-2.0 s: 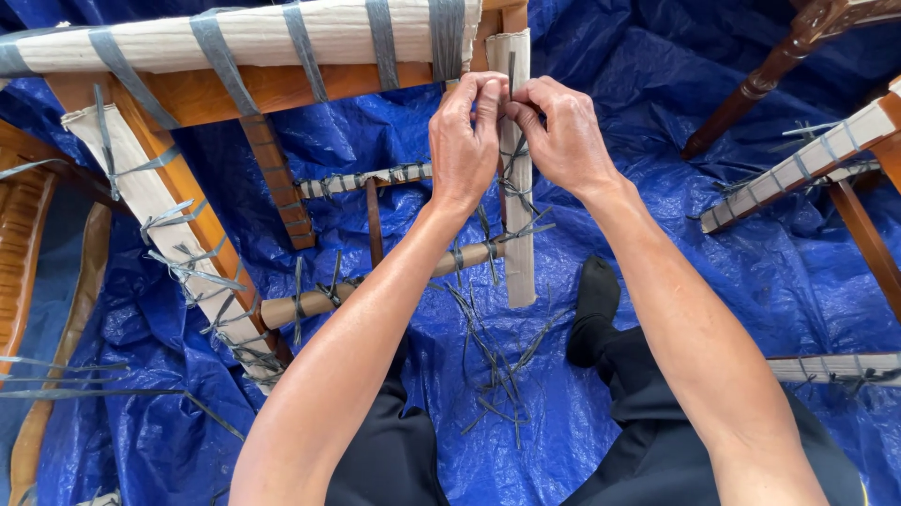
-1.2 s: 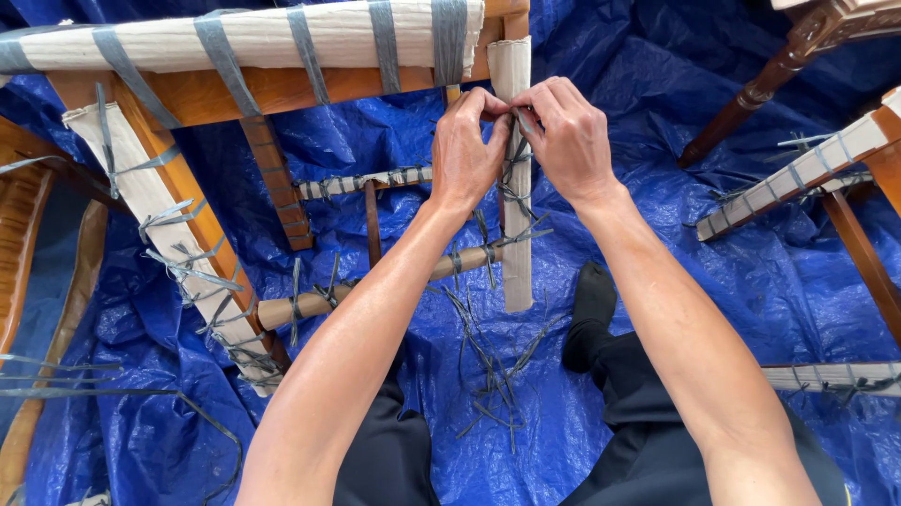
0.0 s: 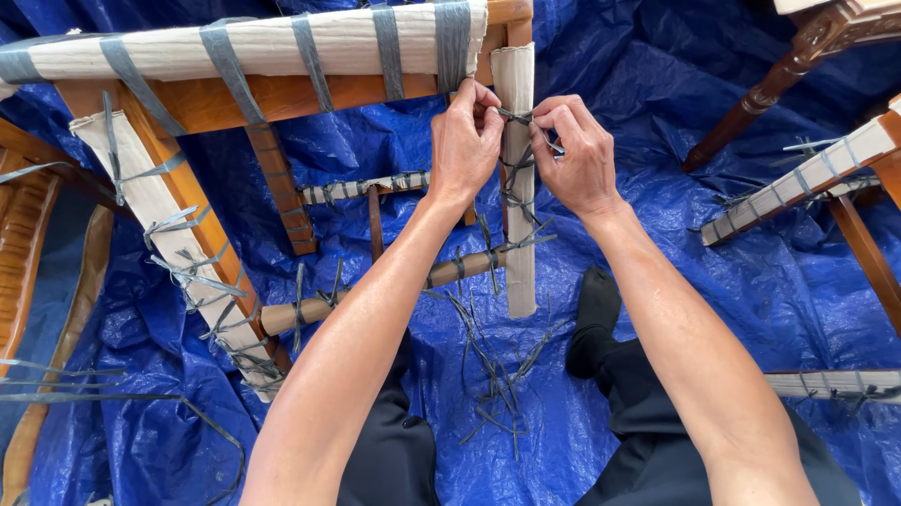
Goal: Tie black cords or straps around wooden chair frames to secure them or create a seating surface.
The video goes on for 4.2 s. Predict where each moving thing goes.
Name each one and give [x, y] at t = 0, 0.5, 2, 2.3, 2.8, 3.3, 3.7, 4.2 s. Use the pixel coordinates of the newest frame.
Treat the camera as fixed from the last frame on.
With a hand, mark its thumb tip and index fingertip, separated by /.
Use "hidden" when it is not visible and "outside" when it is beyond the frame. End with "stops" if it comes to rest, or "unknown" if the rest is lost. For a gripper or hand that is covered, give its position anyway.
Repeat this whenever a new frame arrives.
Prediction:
grey plastic tie strap: [517, 117] [522, 122] [574, 134] stops
grey plastic tie strap: hidden hidden [523, 347] [523, 347] [523, 347] [523, 347] [532, 334] [637, 381]
left hand: [497, 104]/[493, 103] [494, 106]/[493, 103] [493, 366]/[485, 350] [493, 369]/[476, 348] [489, 374]/[484, 349] [513, 364]/[514, 350] [518, 357]/[508, 344] [533, 322]/[530, 304]
right hand: [532, 125]/[540, 124] [543, 132]/[551, 126] [543, 325]/[557, 325] [572, 312]/[588, 315] [582, 305]/[601, 309] [592, 304]/[615, 313] [590, 302]/[610, 309] [587, 296]/[594, 290]

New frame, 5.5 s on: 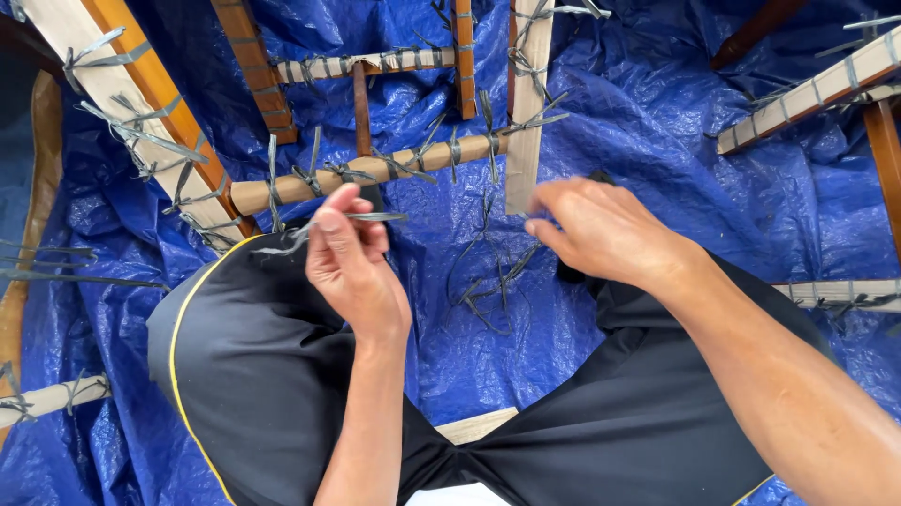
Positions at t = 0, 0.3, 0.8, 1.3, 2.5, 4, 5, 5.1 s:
grey plastic tie strap: [338, 219] [424, 217] [413, 189] [725, 39] [549, 145] [621, 142] stops
left hand: [322, 219]/[347, 195] [455, 212]/[481, 202] [369, 187]/[391, 178] [381, 208]/[399, 206] [495, 172]/[496, 182] [541, 122]/[542, 128] [523, 150]/[523, 161] [529, 153]/[529, 164]
right hand: [536, 234]/[544, 224] [478, 259]/[465, 233] [528, 177]/[531, 205] [759, 61]/[734, 84] [559, 142]/[552, 137] [537, 164]/[534, 157] [547, 159]/[546, 147] [556, 148]/[555, 144]

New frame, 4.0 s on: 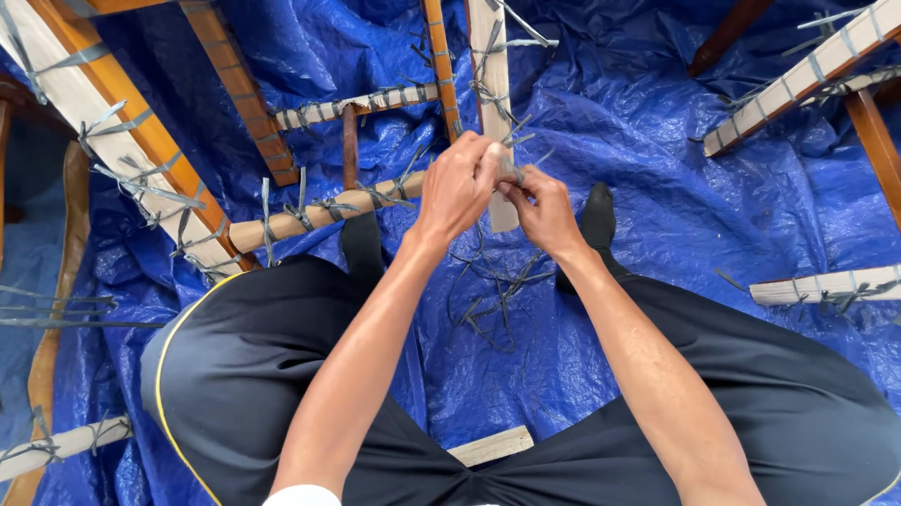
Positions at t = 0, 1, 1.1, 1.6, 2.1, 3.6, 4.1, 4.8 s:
left hand: [495, 149]/[499, 154] [494, 174]/[496, 184] [497, 177]/[499, 187] [496, 181]/[492, 178] [491, 179]/[484, 175] [517, 152]/[514, 155] [510, 181]/[508, 177] [510, 175]/[503, 170]
right hand: [505, 186]/[502, 180] [512, 181]/[508, 170] [520, 169]/[520, 166] [529, 159]/[526, 166] [517, 162]/[513, 169] [522, 167]/[518, 175] [523, 174]/[517, 179] [515, 172]/[522, 167]

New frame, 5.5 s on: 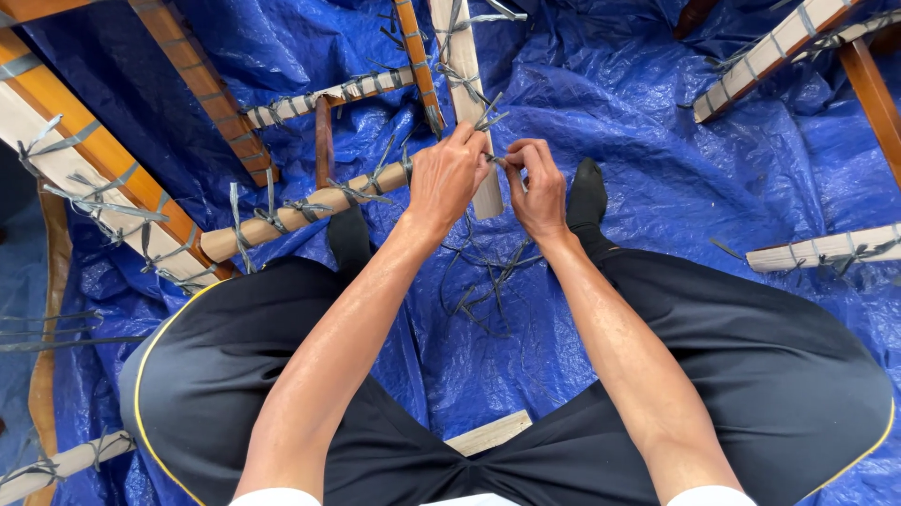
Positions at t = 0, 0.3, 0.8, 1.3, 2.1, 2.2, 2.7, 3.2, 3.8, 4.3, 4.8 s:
grey plastic tie strap: hidden hidden [477, 266] [489, 273] [465, 254] [464, 251] [496, 208] [485, 187] [481, 185] [476, 190] [477, 200]
left hand: [482, 154]/[479, 155] [480, 180]/[487, 166] [452, 296]/[449, 274] [454, 316]/[440, 280] [455, 249]/[462, 252] [451, 240]/[453, 239] [483, 201]/[466, 191] [477, 187]/[471, 177] [479, 184]/[477, 164] [468, 188]/[461, 187] [472, 198]/[464, 200]
right hand: [507, 158]/[513, 158] [522, 175]/[533, 161] [515, 246]/[513, 245] [500, 294]/[502, 277] [478, 255]/[472, 248] [476, 257]/[472, 251] [531, 184]/[527, 183] [507, 173]/[495, 177] [485, 180]/[483, 179] [480, 181]/[523, 184] [485, 189]/[509, 190]

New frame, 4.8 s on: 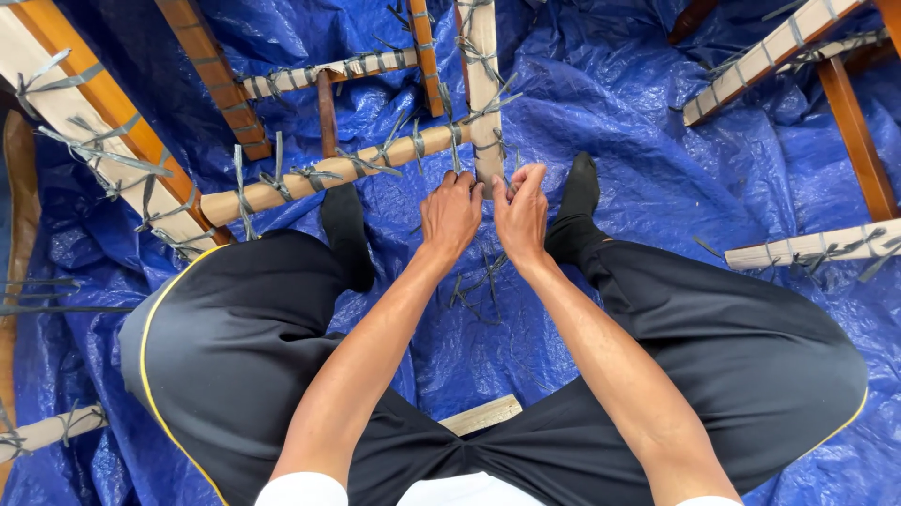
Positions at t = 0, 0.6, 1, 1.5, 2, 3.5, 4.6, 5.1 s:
grey plastic tie strap: [487, 187] [481, 190] [478, 186] [485, 186] [478, 195] [490, 187] [479, 175] [483, 168]
left hand: [480, 186]/[471, 187] [483, 196]/[477, 186] [486, 196]/[481, 189] [484, 185]/[478, 187] [485, 186]/[480, 190] [479, 178]/[472, 178] [456, 172]/[459, 178] [481, 168]/[477, 171]
right hand: [495, 177]/[518, 179] [484, 195]/[492, 186] [474, 194]/[478, 183] [508, 174]/[511, 156] [540, 141]/[559, 124] [494, 186]/[493, 179] [500, 171]/[502, 175] [487, 173]/[488, 169]

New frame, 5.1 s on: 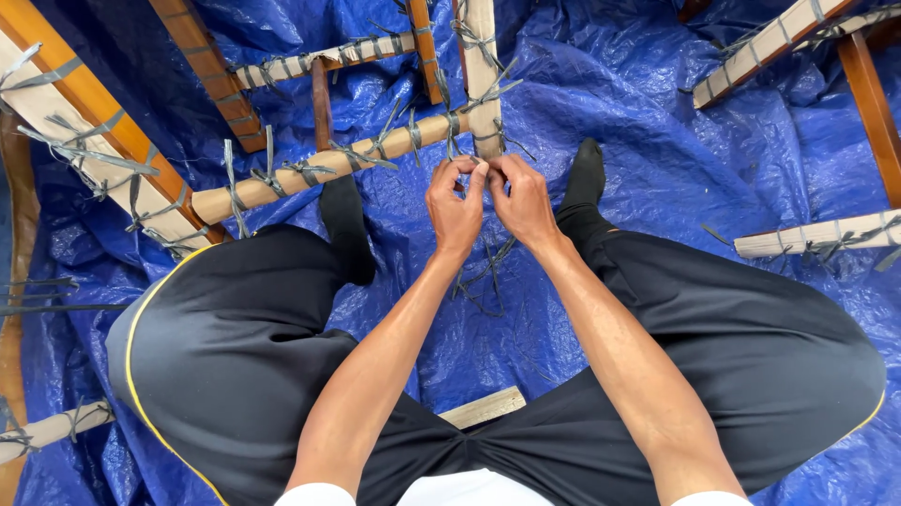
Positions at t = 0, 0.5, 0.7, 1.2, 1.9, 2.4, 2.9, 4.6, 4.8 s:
left hand: [484, 165]/[480, 168] [478, 176]/[479, 166] [484, 179]/[484, 165] [486, 177]/[482, 169] [486, 178]/[482, 171] [490, 181]/[484, 173] [488, 172]/[487, 162] [465, 267]/[461, 258] [465, 272]/[463, 254]
right hand: [490, 171]/[491, 167] [487, 171]/[491, 170] [492, 173]/[491, 169] [495, 179]/[495, 173] [496, 174]/[497, 168] [500, 171]/[504, 165] [497, 170]/[503, 168] [633, 46]/[636, 53] [557, 132]/[568, 126]

